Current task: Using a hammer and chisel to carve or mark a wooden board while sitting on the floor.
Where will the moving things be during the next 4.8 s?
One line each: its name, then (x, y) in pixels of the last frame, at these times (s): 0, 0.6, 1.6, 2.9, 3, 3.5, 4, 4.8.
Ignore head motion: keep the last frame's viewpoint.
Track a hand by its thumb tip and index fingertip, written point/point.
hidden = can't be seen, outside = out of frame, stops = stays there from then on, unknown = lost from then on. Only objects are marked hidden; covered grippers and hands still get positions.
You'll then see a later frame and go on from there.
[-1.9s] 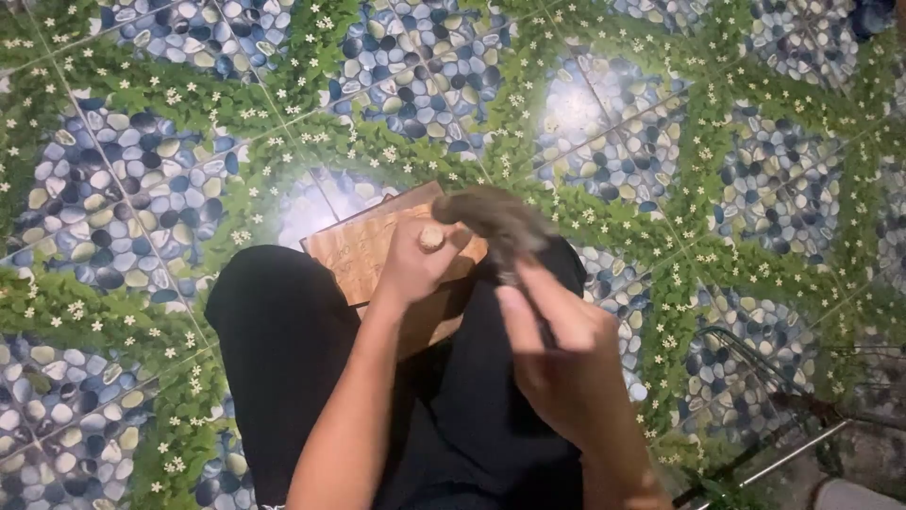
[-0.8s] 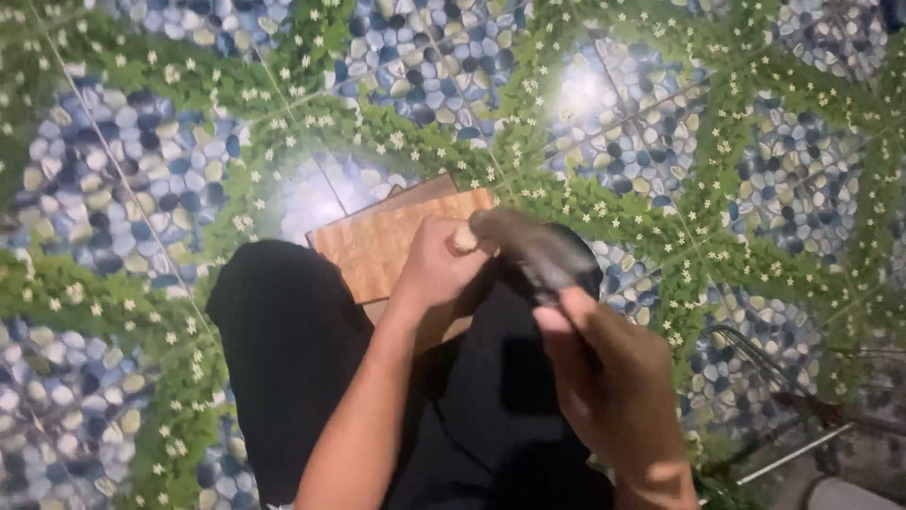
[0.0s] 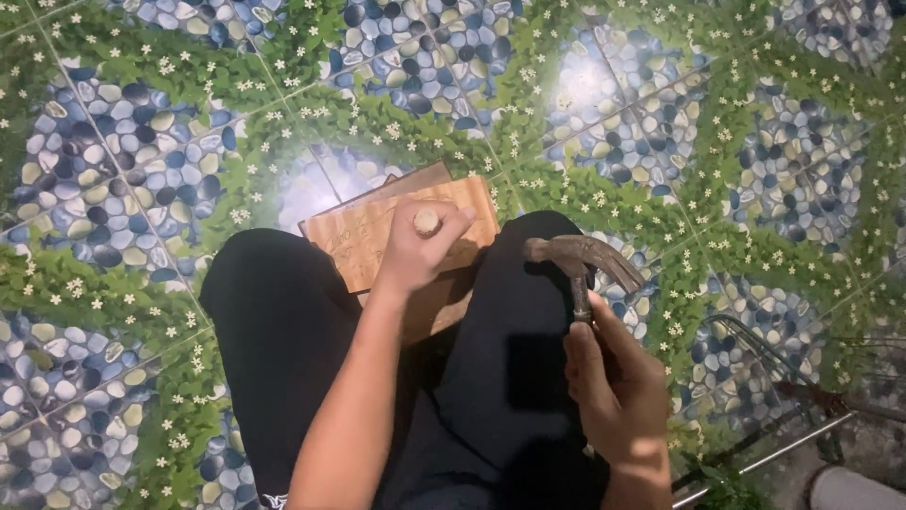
claw hammer with black grip: (582, 300) (541, 274) (575, 274) (583, 275) (581, 273) (562, 259) (521, 265) (552, 266)
wooden-handled chisel: (426, 227) (449, 235) (416, 225) (444, 234) (442, 235) (443, 231) (451, 236) (462, 242)
left hand: (474, 210)/(433, 253) (482, 222)/(453, 257) (462, 198)/(452, 249) (482, 212)/(441, 252) (482, 213)/(438, 253) (483, 212)/(441, 251) (485, 233)/(450, 259) (492, 237)/(450, 252)
right hand: (580, 342)/(595, 296) (541, 308)/(542, 275) (570, 313)/(568, 269) (579, 319)/(585, 266) (581, 319)/(594, 269) (562, 306)/(575, 248) (521, 301)/(520, 283) (552, 301)/(536, 266)

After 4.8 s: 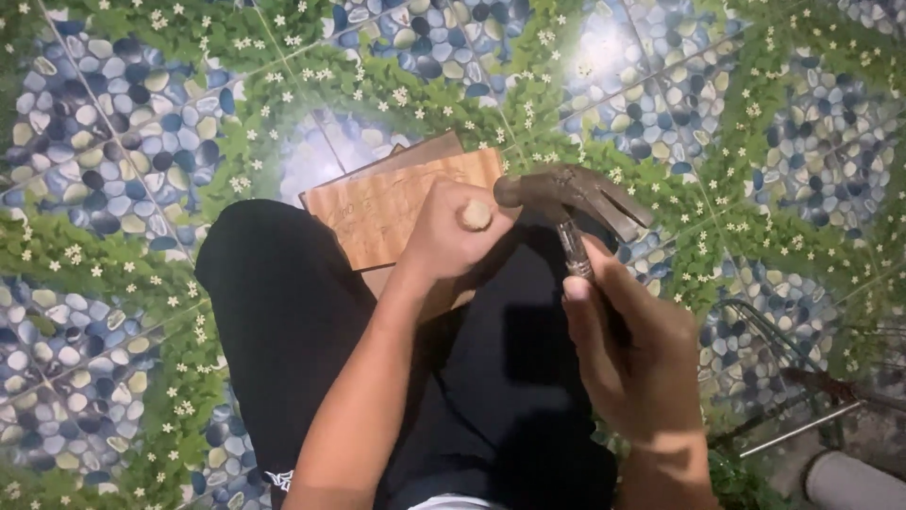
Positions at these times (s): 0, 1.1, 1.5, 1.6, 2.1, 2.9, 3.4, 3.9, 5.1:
claw hammer with black grip: (575, 249) (601, 280) (610, 280) (613, 282) (642, 291) (631, 273) (635, 267) (665, 283) (666, 273)
wooden-handled chisel: (473, 218) (470, 189) (510, 241) (521, 249) (517, 283) (520, 278) (525, 263) (534, 253) (532, 238)
left hand: (505, 214)/(459, 229) (523, 196)/(488, 208) (554, 248)/(528, 251) (551, 249)/(534, 255) (586, 283)/(575, 293) (611, 260)/(580, 286) (590, 250)/(574, 287) (611, 234)/(587, 262) (609, 200)/(587, 235)
right hand: (574, 289)/(557, 249) (598, 326)/(611, 274) (604, 319)/(607, 266) (608, 319)/(615, 269) (606, 308)/(615, 300) (598, 288)/(605, 281) (608, 277)/(613, 268) (653, 302)/(640, 287) (661, 291)/(643, 276)

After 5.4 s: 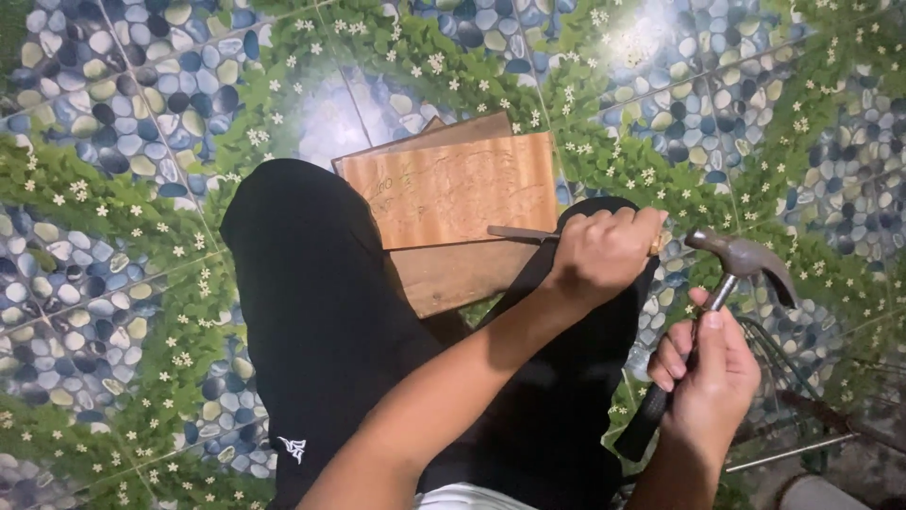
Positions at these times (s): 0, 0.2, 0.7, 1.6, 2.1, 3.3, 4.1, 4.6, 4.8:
claw hammer with black grip: (719, 295) (710, 293) (705, 279) (692, 284) (687, 277) (709, 294) stops
left hand: (664, 214)/(635, 240) (660, 214)/(633, 237) (655, 208)/(633, 234) (662, 219)/(628, 229) (637, 204)/(625, 231) (647, 208)/(633, 243) (640, 205)/(637, 231) stops
right hand: (712, 316)/(691, 293) (704, 311)/(683, 287) (701, 296)/(678, 276) (685, 303)/(665, 284) (681, 295)/(662, 276) (705, 311)/(686, 291) stops

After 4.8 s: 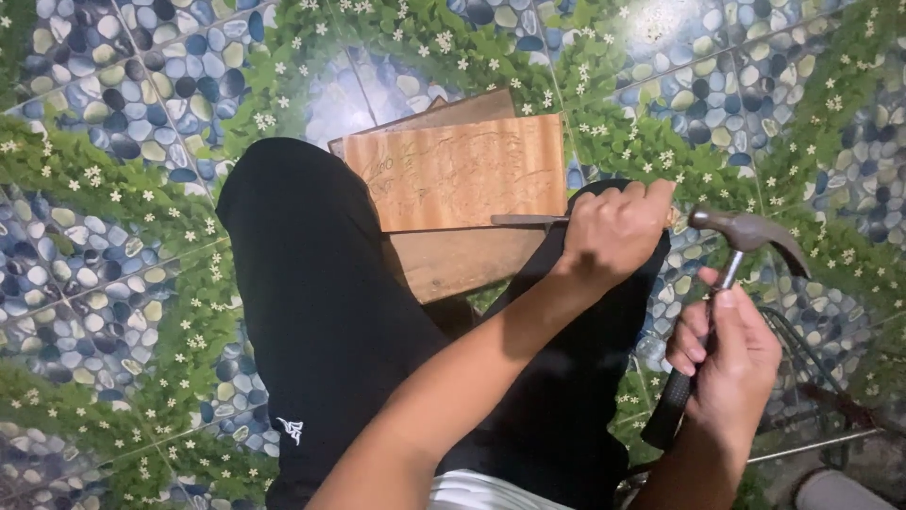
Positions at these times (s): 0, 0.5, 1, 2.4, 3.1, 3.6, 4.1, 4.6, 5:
claw hammer with black grip: (728, 273) (724, 273) (719, 274) (716, 274) (705, 275) (701, 273) (697, 270) (693, 272) (712, 269)
wooden-handled chisel: (583, 220) (584, 220) (581, 220) (576, 219) (573, 216) (572, 216) stops
left hand: (658, 183)/(649, 208) (671, 181)/(647, 213) (670, 184)/(644, 211) (662, 178)/(642, 206) (661, 177)/(637, 203) (658, 178)/(637, 200) (651, 174)/(635, 197) stops
right hand: (720, 296)/(699, 273) (721, 296)/(697, 274) (712, 299)/(692, 272) (709, 294)/(687, 270) (701, 295)/(677, 276) (698, 294)/(675, 274) (695, 289)/(669, 273) (686, 289)/(665, 277) (710, 288)/(683, 270)

